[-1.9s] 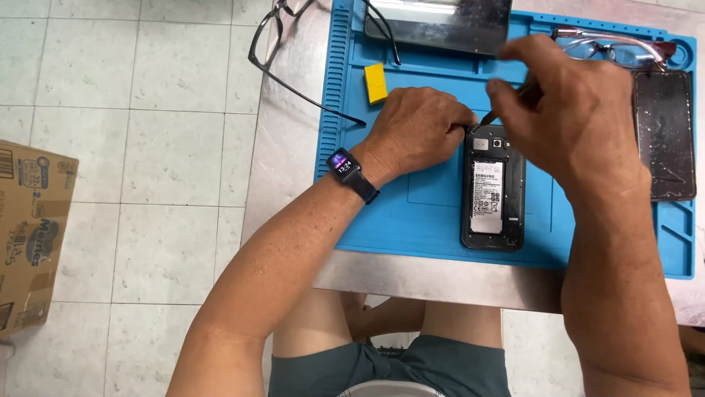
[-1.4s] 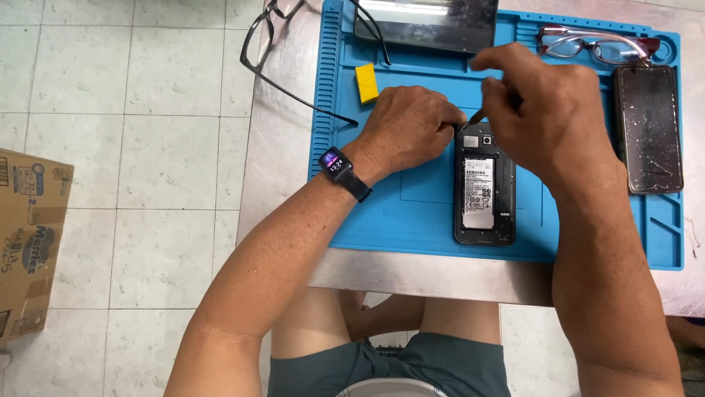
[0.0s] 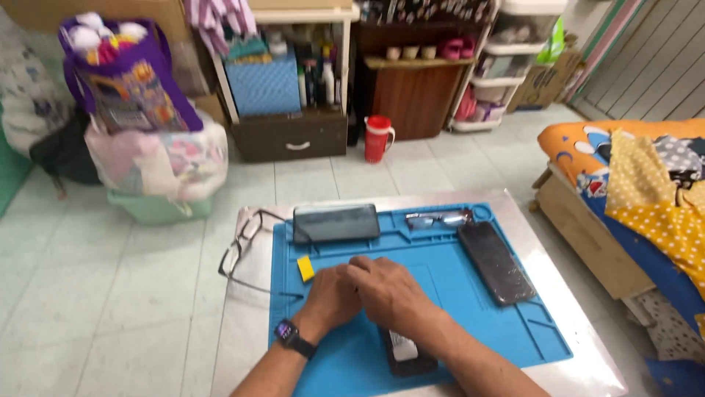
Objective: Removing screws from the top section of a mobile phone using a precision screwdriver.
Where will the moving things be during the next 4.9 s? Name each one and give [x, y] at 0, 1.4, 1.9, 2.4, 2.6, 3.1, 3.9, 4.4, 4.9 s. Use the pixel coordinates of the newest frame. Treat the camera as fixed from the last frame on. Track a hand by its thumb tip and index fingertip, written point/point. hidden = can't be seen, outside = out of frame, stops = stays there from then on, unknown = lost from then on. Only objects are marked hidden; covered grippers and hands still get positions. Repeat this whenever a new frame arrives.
right hand: [370, 286]/[343, 275] [382, 261]/[373, 259] [381, 273]/[361, 263] [378, 268]/[362, 253] [384, 270]/[367, 251] [394, 266]/[397, 270] [412, 322]/[404, 310] [406, 336]/[389, 328] [423, 344]/[406, 316]

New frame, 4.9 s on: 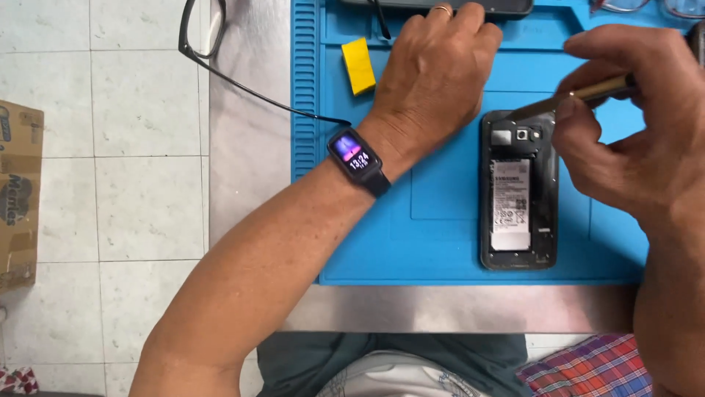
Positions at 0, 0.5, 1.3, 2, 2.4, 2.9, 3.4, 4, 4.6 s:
thin brass and black precision screwdriver: [584, 95] [611, 99] [598, 106] [597, 111] [595, 111] [575, 112] [567, 110] [561, 129] [561, 94]
left hand: [463, 38]/[478, 50] [471, 52]/[478, 59] [475, 48]/[488, 44] [477, 48]/[491, 40] [480, 48]/[491, 40] [480, 49]/[493, 35] [475, 48]/[485, 52] [470, 50]/[484, 50] [476, 39]/[470, 61]
right hand: [580, 108]/[577, 46] [620, 77]/[615, 49] [604, 82]/[585, 66] [595, 91]/[568, 79] [586, 97]/[562, 81] [569, 93]/[546, 64] [561, 103]/[545, 73] [548, 99]/[515, 66] [569, 90]/[532, 3]

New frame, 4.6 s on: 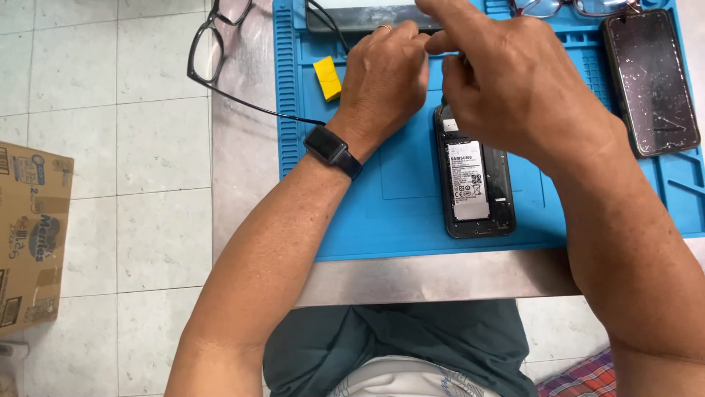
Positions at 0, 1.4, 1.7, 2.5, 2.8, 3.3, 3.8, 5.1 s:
thin brass and black precision screwdriver: [463, 71] [487, 67] [491, 63] [484, 74] [484, 81] [484, 92] [483, 102] [489, 86]
left hand: [417, 48]/[414, 65] [417, 53]/[425, 57] [425, 56]/[432, 45] [418, 55]/[428, 50] [421, 54]/[430, 47] [416, 59]/[422, 63] stops
right hand: [471, 68]/[423, 8] [494, 58]/[471, 28] [486, 39]/[489, 18] [471, 53]/[462, 42] [462, 94]/[450, 96] [468, 106]/[449, 134] [485, 95]/[465, 60] [468, 80]/[481, 33]

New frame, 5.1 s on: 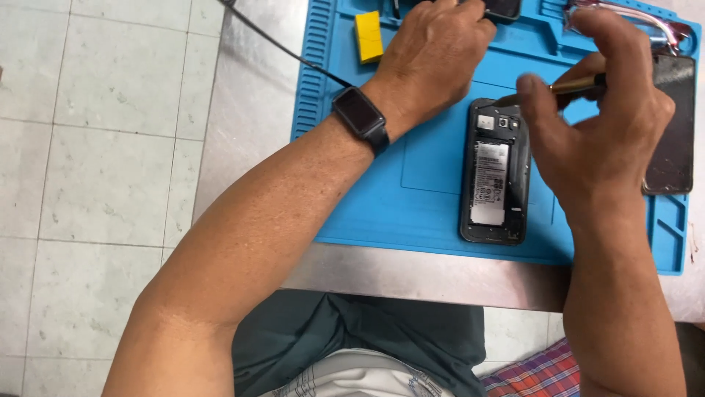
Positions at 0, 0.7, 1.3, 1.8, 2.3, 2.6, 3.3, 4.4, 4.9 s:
thin brass and black precision screwdriver: [556, 89] [622, 67] [582, 85] [581, 84] [568, 81] [560, 85] [576, 82] [571, 87] [569, 85]
left hand: [458, 36]/[470, 51] [465, 39]/[469, 49] [464, 41]/[471, 46] [465, 41]/[472, 46] [467, 39]/[479, 40] [472, 39]/[482, 36] [464, 37]/[466, 51] stops
right hand: [531, 78]/[573, 27] [635, 30]/[683, 14] [579, 56]/[606, 17] [573, 77]/[588, 21] [536, 68]/[578, 23] [552, 66]/[558, 25] [564, 66]/[592, 28] [561, 72]/[582, 25] [567, 69]/[586, 30]

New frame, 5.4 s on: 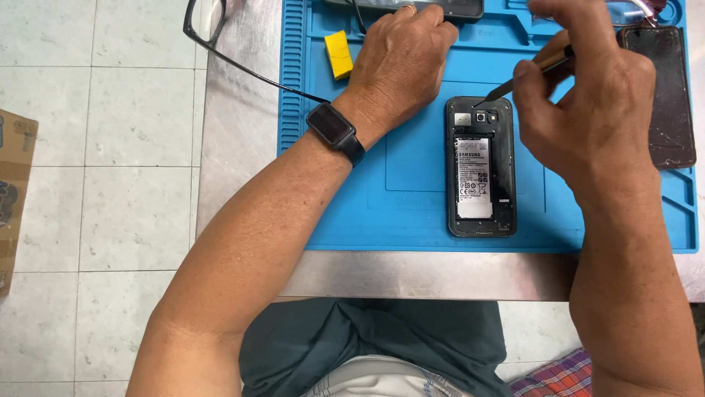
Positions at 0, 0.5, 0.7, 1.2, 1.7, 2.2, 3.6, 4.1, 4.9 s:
thin brass and black precision screwdriver: [527, 75] [528, 83] [533, 89] [543, 89] [529, 91] [532, 81] [534, 80] [535, 81] [541, 75]
left hand: [428, 45]/[434, 55] [439, 52]/[439, 53] [440, 55]/[451, 49] [442, 53]/[451, 51] [452, 56]/[452, 55] [457, 52]/[454, 73] [449, 52]/[451, 69] [448, 53]/[451, 69] outside
right hand: [530, 69]/[535, 14] [507, 66]/[527, 25] [514, 72]/[521, 29] [533, 75]/[524, 24] [518, 75]/[529, 30] [522, 50]/[533, 28] [526, 67]/[537, 15] [521, 68]/[535, 24] [531, 61]/[544, 13]

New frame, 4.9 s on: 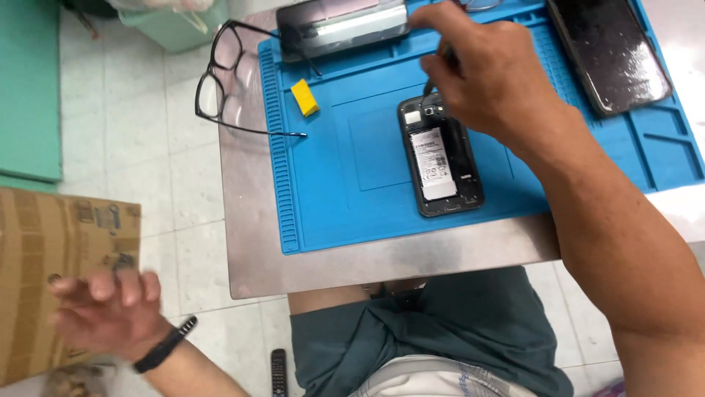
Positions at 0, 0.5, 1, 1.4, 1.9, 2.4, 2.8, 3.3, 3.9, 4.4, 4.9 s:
thin brass and black precision screwdriver: [438, 64] [432, 66] [439, 66] [436, 72] [460, 55] [460, 61] [460, 60] [470, 59] [473, 52] stops
left hand: [86, 297]/[98, 274] [157, 275]/[161, 287] [369, 84]/[371, 94] [374, 80]/[378, 84] [371, 84]/[363, 97] stops
right hand: [429, 55]/[415, 21] [420, 54]/[407, 24] [434, 61]/[412, 23] [426, 61]/[409, 29] [462, 18]/[438, 7] [458, 22]/[438, 14] [457, 24]/[434, 20] [460, 19]/[449, 15] [462, 25]/[453, 4] [477, 16]/[462, 10] [476, 17]/[464, 12]

